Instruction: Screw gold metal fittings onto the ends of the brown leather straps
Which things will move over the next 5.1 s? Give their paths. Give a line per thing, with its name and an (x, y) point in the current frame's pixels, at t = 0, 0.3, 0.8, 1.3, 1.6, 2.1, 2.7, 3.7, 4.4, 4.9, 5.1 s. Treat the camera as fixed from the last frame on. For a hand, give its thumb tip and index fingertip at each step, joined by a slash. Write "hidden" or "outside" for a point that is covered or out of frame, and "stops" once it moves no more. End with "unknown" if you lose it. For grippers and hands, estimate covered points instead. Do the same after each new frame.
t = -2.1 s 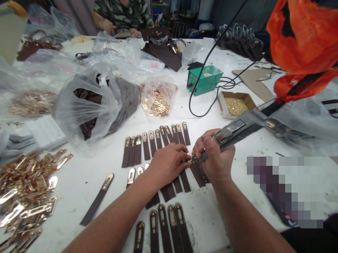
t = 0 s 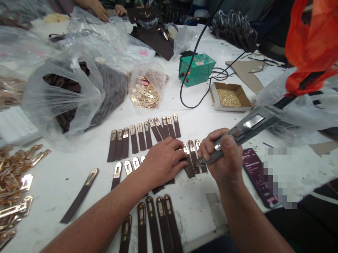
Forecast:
grey electric screwdriver: (246, 129) (245, 128) (253, 126) (246, 129) (248, 130) (250, 130) (237, 115) (226, 127) (251, 123) (236, 129) (236, 128)
left hand: (188, 162)/(185, 159) (187, 163)/(183, 160) (194, 168)/(188, 158) (190, 164)/(185, 164) (191, 165)/(185, 163) (192, 165)/(185, 160) (191, 167)/(188, 151) stops
right hand: (225, 136)/(214, 140) (225, 135)/(214, 141) (232, 128)/(218, 135) (226, 132)/(213, 137) (230, 133)/(215, 138) (231, 134)/(216, 137) (208, 121)/(205, 125) (188, 137)/(193, 139) (215, 133)/(209, 139) (209, 141)/(206, 146) (209, 142)/(205, 145)

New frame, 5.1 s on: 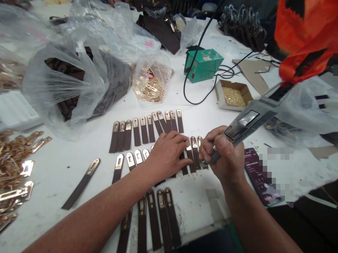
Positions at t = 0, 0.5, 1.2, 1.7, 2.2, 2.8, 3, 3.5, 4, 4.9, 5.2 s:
grey electric screwdriver: (244, 124) (260, 112) (252, 113) (255, 114) (251, 114) (275, 106) (291, 97) (252, 111) (244, 110) (239, 112) (234, 116)
left hand: (192, 162)/(189, 148) (194, 163)/(193, 148) (195, 159)/(190, 153) (192, 156)/(188, 154) (193, 156)/(187, 155) (191, 159)/(187, 152) (190, 157)/(187, 152) (196, 150)/(196, 142) (196, 150)/(194, 144) stops
right hand: (215, 137)/(210, 141) (234, 115)/(221, 129) (223, 117)/(213, 127) (224, 118)/(214, 126) (221, 119)/(211, 127) (244, 108)/(228, 121) (255, 99)/(240, 115) (229, 111)/(220, 121) (216, 115)/(213, 126) (210, 117)/(210, 123) (202, 121)/(206, 128)

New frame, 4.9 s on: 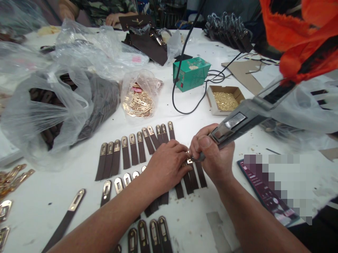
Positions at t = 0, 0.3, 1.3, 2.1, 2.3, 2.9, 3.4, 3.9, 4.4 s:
grey electric screwdriver: (230, 128) (225, 132) (283, 141) (270, 160) (270, 159) (270, 158) (281, 163) (289, 135) (262, 133)
left hand: (193, 166)/(190, 160) (191, 166)/(188, 161) (192, 167)/(192, 158) (194, 167)/(199, 163) (193, 166)/(198, 163) (193, 166)/(198, 163) (194, 166)/(198, 163) (204, 180)/(201, 161) (200, 169)/(195, 167)
right hand: (198, 136)/(201, 140) (190, 141)/(197, 145) (248, 150)/(235, 158) (240, 165)/(231, 167) (240, 164)/(233, 168) (238, 163)/(232, 168) (246, 159)/(240, 165) (261, 133)/(241, 145) (243, 127)/(229, 142)

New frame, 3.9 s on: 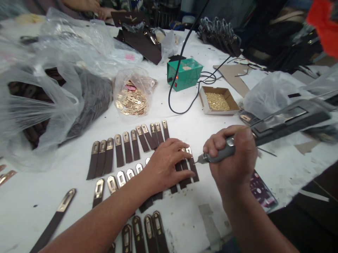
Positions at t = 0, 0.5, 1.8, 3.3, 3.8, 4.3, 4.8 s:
grey electric screwdriver: (265, 129) (245, 128) (258, 130) (230, 128) (226, 127) (213, 129) (231, 96)
left hand: (197, 175)/(193, 158) (193, 165)/(188, 163) (192, 169)/(191, 154) (193, 164)/(192, 156) (193, 164)/(192, 158) (188, 164)/(189, 159) (187, 162)/(191, 153)
right hand: (243, 128)/(229, 140) (229, 124)/(218, 138) (231, 126)/(223, 137) (197, 131)/(199, 141) (194, 136)/(201, 141) (189, 134)/(193, 144) (224, 93)/(224, 99)

